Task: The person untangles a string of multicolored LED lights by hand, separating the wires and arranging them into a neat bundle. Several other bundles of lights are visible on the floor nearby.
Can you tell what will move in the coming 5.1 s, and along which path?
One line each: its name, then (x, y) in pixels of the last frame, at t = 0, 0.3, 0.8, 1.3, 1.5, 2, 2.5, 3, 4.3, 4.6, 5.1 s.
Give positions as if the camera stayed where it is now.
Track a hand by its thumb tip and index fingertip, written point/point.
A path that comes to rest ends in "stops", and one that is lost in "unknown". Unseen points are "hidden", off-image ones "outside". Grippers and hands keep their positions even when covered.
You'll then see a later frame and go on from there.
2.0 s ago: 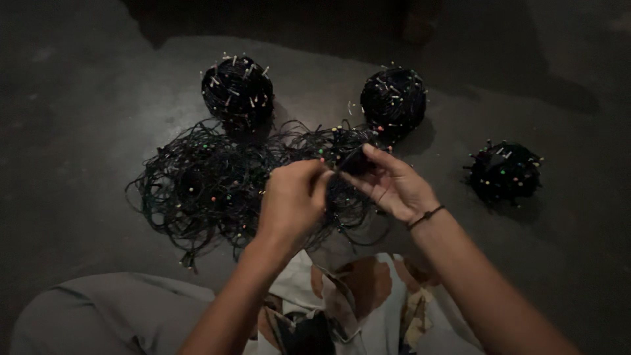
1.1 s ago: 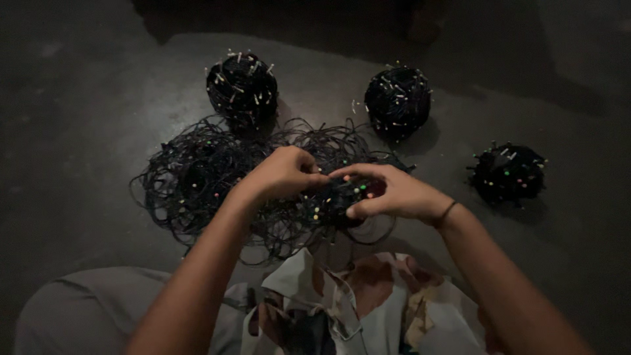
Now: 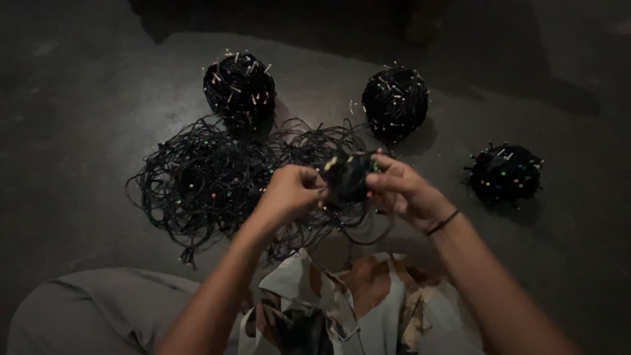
small ball of multicolored string lights: (349, 177) (349, 214) (360, 188) (372, 145) (367, 168) (357, 194) (365, 150) (354, 207) (374, 150) (375, 143) (413, 121)
left hand: (326, 193)/(323, 194) (328, 205)/(329, 198) (335, 172)/(326, 173) (345, 190)/(348, 202) (331, 192)/(334, 203) (338, 159)/(335, 164) (344, 181)/(354, 183) (330, 177)/(326, 179) (349, 201)/(359, 186) (348, 191)/(357, 197) (295, 216)/(291, 221)
right hand: (367, 178)/(351, 162) (365, 228)/(339, 193) (360, 207)/(361, 166) (396, 149)/(383, 146) (397, 168)/(374, 151) (360, 205)/(363, 182) (387, 149)/(371, 151) (367, 207)/(353, 189) (387, 150)/(385, 147) (402, 137)/(382, 140) (449, 125)/(407, 126)

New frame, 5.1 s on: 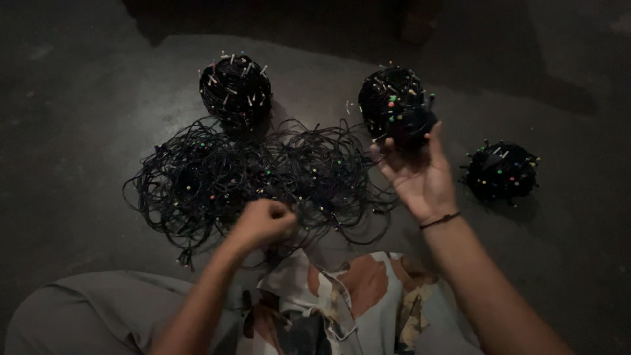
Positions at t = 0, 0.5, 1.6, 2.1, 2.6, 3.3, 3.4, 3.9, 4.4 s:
small ball of multicolored string lights: (406, 122) (381, 136) (343, 204) (339, 188) (341, 192) (345, 190) (349, 196) (345, 178) (339, 172)
left hand: (292, 219)/(288, 223) (274, 183)/(266, 148) (327, 172)/(321, 183) (331, 171)/(324, 189) (326, 179)/(327, 189) (335, 194)/(331, 193) (331, 203)/(323, 200) (343, 187)/(335, 195) (328, 213)/(332, 209)
right hand: (442, 126)/(401, 127) (410, 134)/(374, 133) (354, 207)/(339, 179) (351, 195)/(345, 167) (353, 181)/(350, 169) (360, 192)/(350, 178) (361, 197)/(354, 178) (352, 178)/(358, 166) (364, 161)/(347, 163)

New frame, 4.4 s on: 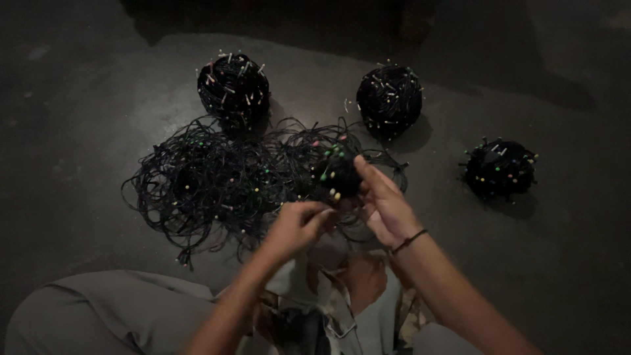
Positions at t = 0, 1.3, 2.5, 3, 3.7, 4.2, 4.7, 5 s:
small ball of multicolored string lights: (337, 173) (349, 176) (346, 193) (350, 166) (344, 186) (370, 165) (372, 161) (367, 167)
left hand: (326, 214)/(330, 209) (336, 197)/(339, 206) (331, 170)/(317, 178) (339, 210)/(345, 211) (328, 155)/(325, 155) (349, 179)/(344, 179) (358, 187)/(371, 189) (359, 188)/(370, 189)
right hand: (362, 161)/(345, 163) (364, 173)/(366, 160) (341, 200)/(352, 179) (372, 165)/(367, 156) (354, 203)/(349, 170) (362, 175)/(376, 145) (372, 166)/(383, 142) (360, 175)/(372, 148)

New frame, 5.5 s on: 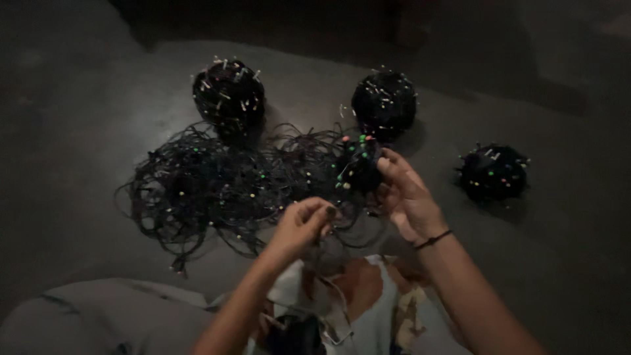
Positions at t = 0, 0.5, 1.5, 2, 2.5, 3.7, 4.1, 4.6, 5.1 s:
small ball of multicolored string lights: (361, 165) (355, 220) (362, 187) (358, 183) (356, 191) (362, 177) (360, 177) (355, 223) (367, 186)
left hand: (329, 208)/(336, 216) (332, 168)/(321, 172) (347, 202)/(348, 207) (341, 200)/(352, 212) (332, 211)/(332, 228) (346, 195)/(346, 204) (344, 209)/(351, 220) (325, 194)/(326, 184) (338, 192)/(331, 199)
right hand: (385, 161)/(378, 147) (364, 227)/(355, 204) (379, 183)/(373, 176) (368, 192)/(365, 171) (375, 188)/(358, 176) (381, 172)/(371, 167) (382, 170)/(361, 165) (364, 233)/(359, 206) (372, 188)/(378, 177)

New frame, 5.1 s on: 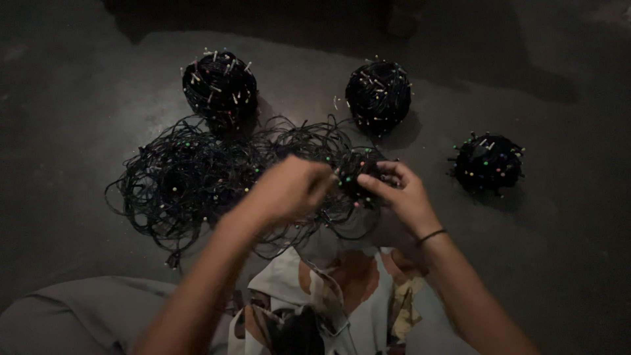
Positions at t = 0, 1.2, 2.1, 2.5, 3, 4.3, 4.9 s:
small ball of multicolored string lights: (362, 177) (360, 224) (372, 167) (365, 166) (352, 209) (343, 214) (353, 202)
left hand: (332, 184)/(325, 191) (329, 186)/(327, 182) (351, 205)/(353, 199) (337, 211)/(344, 211) (335, 169)/(328, 162) (331, 188)/(318, 201) (332, 173)/(328, 176)
right hand: (367, 178)/(373, 168) (367, 232)/(358, 207) (389, 167)/(372, 163) (388, 171)/(367, 174) (353, 212)/(353, 199) (355, 225)/(350, 195) (354, 201)/(357, 195)

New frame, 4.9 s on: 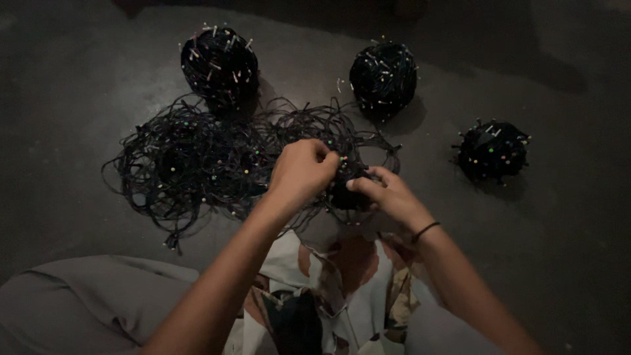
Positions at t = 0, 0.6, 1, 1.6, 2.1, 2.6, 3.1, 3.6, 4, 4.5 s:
small ball of multicolored string lights: (352, 186) (353, 161) (360, 151) (335, 193) (350, 166) (354, 158) (334, 184) (347, 182) (353, 158) (375, 139)
left hand: (333, 156)/(328, 159) (346, 183)/(344, 180) (336, 202)/(337, 198) (312, 159)/(296, 158) (339, 163)/(332, 162) (330, 206)/(331, 199) (305, 182)/(305, 181) (336, 166)/(323, 167) (349, 180)/(336, 187) (337, 184)/(341, 197)
right hand: (353, 186)/(357, 180) (370, 161)/(356, 163) (381, 145)/(359, 145) (344, 205)/(349, 178) (348, 173)/(349, 155) (369, 154)/(354, 156) (348, 194)/(340, 180) (345, 190)/(352, 173) (356, 162)/(361, 150) (397, 136)/(383, 138)

